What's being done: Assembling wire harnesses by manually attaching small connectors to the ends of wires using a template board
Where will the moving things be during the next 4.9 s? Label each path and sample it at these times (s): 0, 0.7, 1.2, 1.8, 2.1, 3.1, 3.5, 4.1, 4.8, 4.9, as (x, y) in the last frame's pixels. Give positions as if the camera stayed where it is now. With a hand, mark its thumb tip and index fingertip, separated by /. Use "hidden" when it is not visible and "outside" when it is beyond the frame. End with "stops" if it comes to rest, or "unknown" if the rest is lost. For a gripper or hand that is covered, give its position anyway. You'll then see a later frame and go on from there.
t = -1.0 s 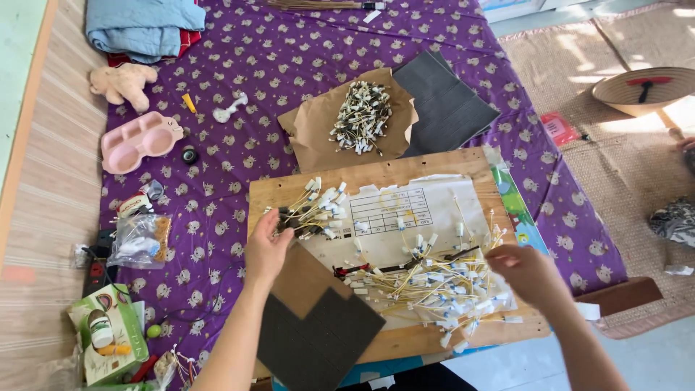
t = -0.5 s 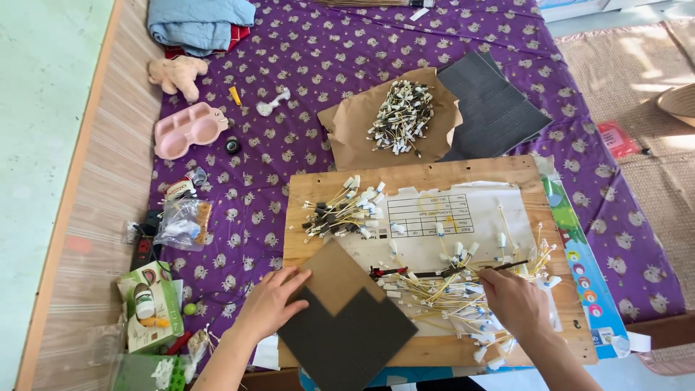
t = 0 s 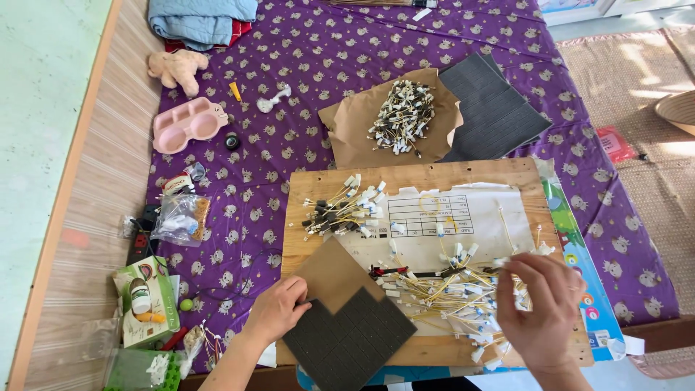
black foam sheet on brown backing: (342, 315) (332, 305) stops
small black foam strip: hidden (345, 305) (390, 276) (392, 280) (391, 277) (386, 262) (395, 276) (399, 284) (403, 290) (403, 295)
yellow wire with white connectors: (521, 289) (391, 267) (395, 268) (394, 267) (394, 268) (391, 259) (400, 274) (406, 284) (407, 292) (407, 296)
left hand: (309, 305)/(297, 301) (349, 308)/(342, 289) (390, 284)/(391, 282) (391, 287)/(392, 287) (389, 283)/(389, 285) (372, 270)/(402, 278) (381, 267)/(404, 271) (401, 288)/(404, 282) (398, 312)/(399, 257) (401, 316)/(400, 258)
right hand: (499, 267)/(499, 266) (396, 272)/(392, 266) (403, 269)/(396, 267) (404, 269)/(395, 266) (404, 269)/(395, 266) (403, 258)/(397, 261) (410, 280)/(404, 282) (417, 286)/(412, 287) (418, 299)/(417, 308) (416, 299)/(418, 311)

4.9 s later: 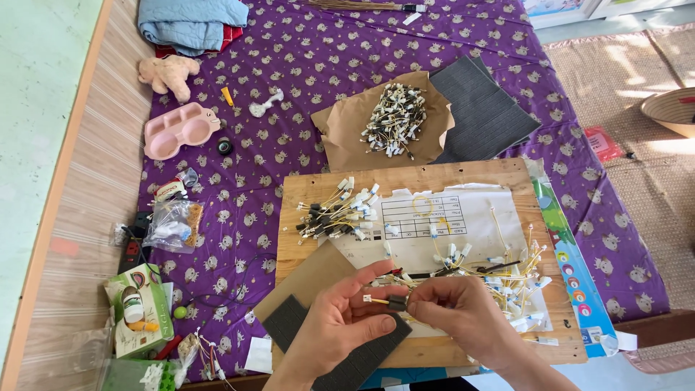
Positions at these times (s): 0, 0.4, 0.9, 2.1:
small black foam strip: (396, 302) (353, 255) (319, 219) hidden
yellow wire with white connectors: (400, 303) (396, 308) (327, 218) hidden
left hand: (394, 324)/(392, 265) (406, 307)/(407, 282) (315, 235)/(311, 217) (295, 320)/(279, 309)
right hand: (409, 306)/(412, 318) (408, 304)/(416, 319) (521, 322)/(519, 326) (442, 290)/(428, 290)

